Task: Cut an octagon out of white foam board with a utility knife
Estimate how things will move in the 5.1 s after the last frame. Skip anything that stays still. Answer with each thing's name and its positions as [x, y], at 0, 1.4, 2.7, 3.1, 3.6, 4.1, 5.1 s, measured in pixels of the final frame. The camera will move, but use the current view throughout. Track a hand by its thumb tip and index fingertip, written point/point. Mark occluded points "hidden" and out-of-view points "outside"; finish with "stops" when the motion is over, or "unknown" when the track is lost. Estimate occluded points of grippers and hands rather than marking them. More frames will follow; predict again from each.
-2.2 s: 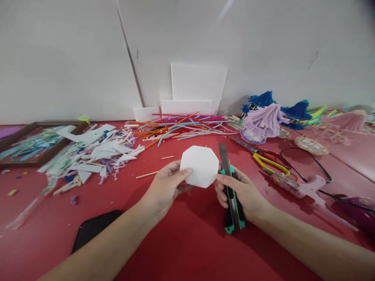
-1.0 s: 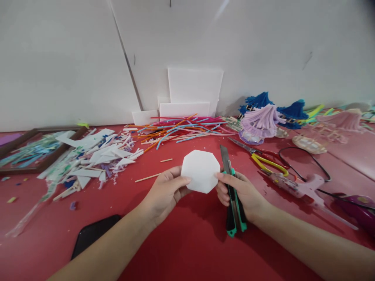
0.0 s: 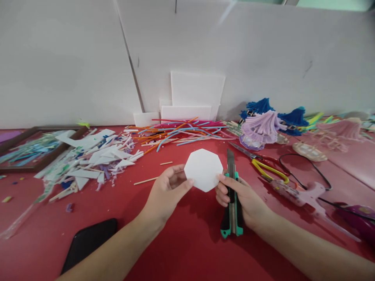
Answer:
white foam board octagon: [203, 170] [202, 179] [201, 182] [204, 181] [191, 170] [179, 159] [187, 180]
green and black utility knife: [232, 197] [232, 199] [236, 204] [238, 198] [235, 198] [235, 199] [230, 202]
left hand: [196, 178]/[188, 169] [179, 164]/[173, 156] [205, 204]/[185, 157] [207, 198]/[183, 155] [183, 167]/[182, 160] [169, 161]/[168, 157] [176, 163]/[178, 157]
right hand: [217, 174]/[224, 182] [218, 178]/[221, 180] [224, 184]/[224, 190] [221, 182]/[229, 187] [232, 162]/[223, 179] [233, 163]/[227, 182] [223, 187]/[221, 182]

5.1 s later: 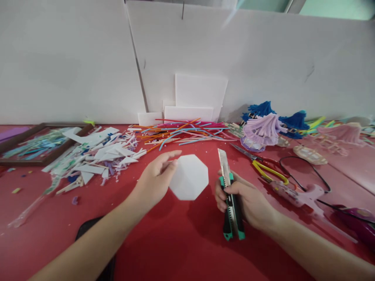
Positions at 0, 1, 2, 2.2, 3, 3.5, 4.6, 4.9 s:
white foam board octagon: [189, 177] [196, 226] [196, 225] [197, 227] [198, 227] [198, 228] [186, 239] [186, 239]
green and black utility knife: [230, 199] [219, 217] [221, 222] [222, 229] [223, 231] [235, 247] [239, 203] [240, 204]
left hand: [179, 160]/[181, 155] [197, 242]/[196, 214] [192, 238]/[196, 213] [190, 240]/[196, 212] [194, 242]/[197, 214] [195, 240]/[197, 212] [192, 199]/[194, 203] [186, 186]/[184, 191]
right hand: [223, 185]/[222, 180] [220, 223]/[192, 200] [221, 229]/[192, 207] [220, 231]/[193, 205] [215, 229]/[191, 205] [233, 248]/[200, 217] [228, 194]/[215, 171] [227, 195]/[214, 172]

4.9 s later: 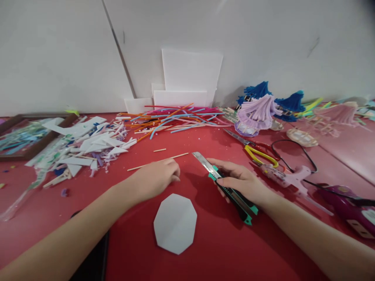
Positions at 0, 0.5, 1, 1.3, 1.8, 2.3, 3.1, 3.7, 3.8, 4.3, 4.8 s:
white foam board octagon: [175, 223] [175, 223] [184, 221] [169, 194] [174, 189] [185, 190] [164, 167] [162, 164] [164, 163] [159, 159] [153, 160]
green and black utility knife: [227, 189] [227, 189] [227, 188] [226, 187] [227, 200] [222, 202] [225, 206] stops
left hand: [175, 175]/[173, 180] [110, 141]/[104, 136] [187, 243]/[187, 192] [178, 216]/[162, 168] [178, 208]/[157, 172] [173, 196]/[173, 176] [153, 173]/[149, 167] [153, 171]/[149, 167] [154, 172]/[149, 166] [157, 173]/[148, 161] [152, 169]/[151, 157]
right hand: [216, 181]/[204, 160] [216, 182]/[204, 160] [215, 179]/[205, 158] [215, 180]/[205, 158] [211, 188]/[212, 180] [202, 195]/[211, 190] [209, 195]/[207, 185] stops

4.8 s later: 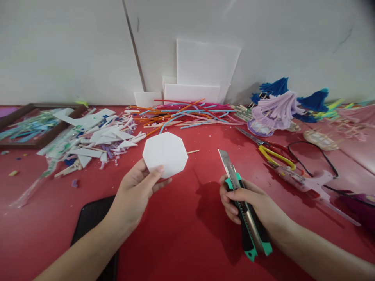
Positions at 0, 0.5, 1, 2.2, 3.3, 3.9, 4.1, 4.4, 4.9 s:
white foam board octagon: [165, 155] [188, 196] [194, 203] [200, 217] [199, 215] [194, 209] [194, 209] [194, 209] [191, 205]
green and black utility knife: [243, 206] [245, 210] [238, 217] [237, 212] [250, 231] [226, 203] [224, 204] [227, 209] [247, 194]
left hand: [166, 163]/[163, 150] [177, 188]/[181, 169] [196, 223]/[198, 202] [189, 231]/[208, 204] [190, 228]/[207, 203] [197, 229]/[192, 193] [197, 231]/[193, 193] [198, 232]/[192, 191] [193, 221]/[195, 186]
right hand: [226, 193]/[223, 183] [229, 195]/[221, 184] [224, 210]/[214, 191] [235, 215]/[204, 190] [251, 235]/[217, 205] [225, 208]/[198, 182] [224, 209]/[195, 188] [226, 213]/[194, 190] [232, 194]/[224, 179]

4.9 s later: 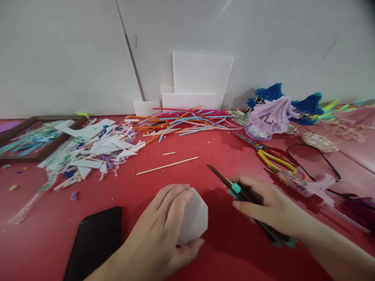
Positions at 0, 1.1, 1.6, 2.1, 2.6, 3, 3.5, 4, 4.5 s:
white foam board octagon: [192, 216] [233, 162] [227, 164] [205, 197] [195, 177] [196, 188] [189, 178] [197, 194] [188, 231]
green and black utility knife: [249, 203] [262, 187] [257, 187] [243, 210] [242, 212] [242, 212] [242, 213] [243, 211] [242, 218]
long wooden stick: [168, 165] [168, 165] [176, 148] [177, 141] stops
left hand: [195, 233]/[195, 196] [140, 161]/[141, 153] [175, 147]/[172, 140] [201, 192]/[193, 179] [186, 180]/[182, 172] [196, 197]/[187, 174] [188, 185]/[172, 166] [196, 200]/[187, 169] [183, 201]/[189, 186]
right hand: [234, 203]/[225, 188] [244, 164]/[254, 173] [238, 166]/[247, 173] [220, 192]/[224, 187] [221, 188]/[223, 195] [220, 190]/[218, 188] [220, 192]/[215, 187] [220, 193]/[218, 189] [225, 202]/[212, 188]

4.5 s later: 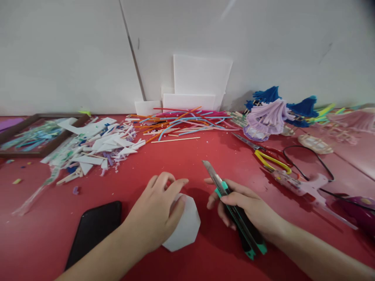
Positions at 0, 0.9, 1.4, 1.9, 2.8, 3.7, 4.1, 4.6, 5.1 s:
white foam board octagon: [184, 224] [193, 220] [193, 216] [193, 216] [193, 218] [192, 218] [190, 219] [183, 238] [183, 238]
green and black utility knife: [236, 212] [227, 222] [226, 221] [226, 220] [227, 222] [234, 233] [250, 248] [245, 203] [243, 202]
left hand: [180, 196]/[186, 182] [185, 242]/[194, 208] [193, 235]/[196, 207] [192, 235]/[195, 208] [195, 239]/[195, 209] [189, 234]/[195, 209] [191, 236]/[195, 209] [200, 196]/[197, 193] [142, 160]/[147, 161]
right hand: [220, 197]/[208, 185] [224, 228]/[194, 200] [227, 226]/[193, 200] [228, 226]/[192, 198] [227, 225]/[193, 202] [233, 235]/[200, 207] [251, 254]/[212, 220] [233, 192]/[221, 165] [231, 191]/[219, 165]

